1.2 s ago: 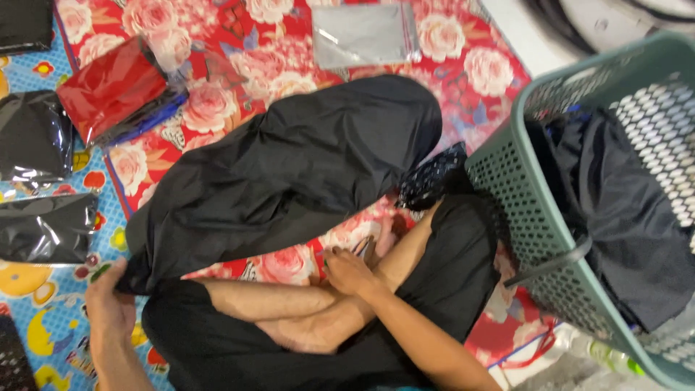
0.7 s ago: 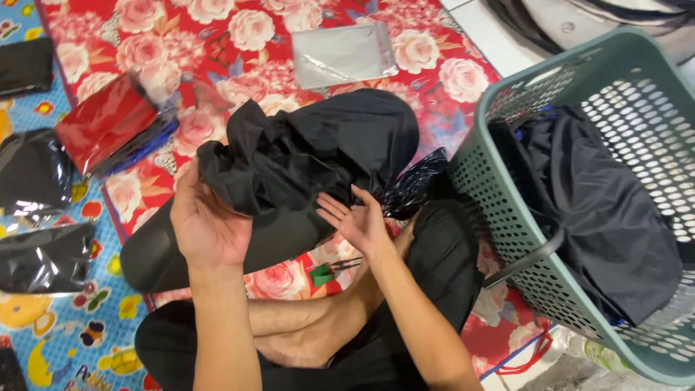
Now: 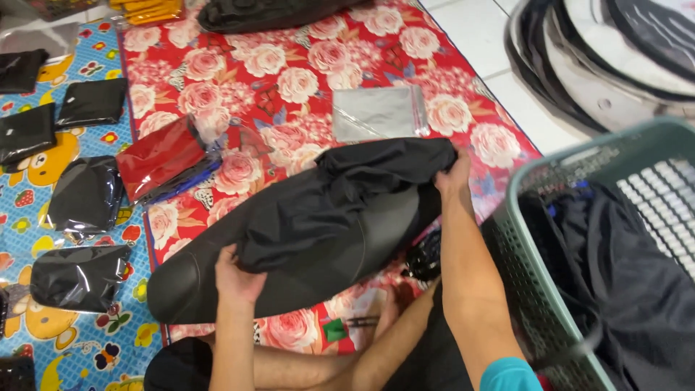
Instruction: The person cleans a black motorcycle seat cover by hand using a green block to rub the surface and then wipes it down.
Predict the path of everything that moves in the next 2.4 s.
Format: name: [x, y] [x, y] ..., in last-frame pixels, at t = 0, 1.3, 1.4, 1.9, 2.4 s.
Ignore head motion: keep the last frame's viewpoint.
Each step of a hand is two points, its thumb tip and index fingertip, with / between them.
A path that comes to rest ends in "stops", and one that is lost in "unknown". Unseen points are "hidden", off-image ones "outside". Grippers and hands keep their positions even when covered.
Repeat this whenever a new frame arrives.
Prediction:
black fabric seat cover: [337, 195] [206, 373] [226, 389] outside outside
left hand: [238, 242]/[249, 235] outside outside outside outside/[228, 377]
right hand: [450, 136]/[444, 141] [398, 231]/[410, 259] [394, 245]/[429, 276] [389, 289]/[404, 300] [394, 296]/[398, 304]

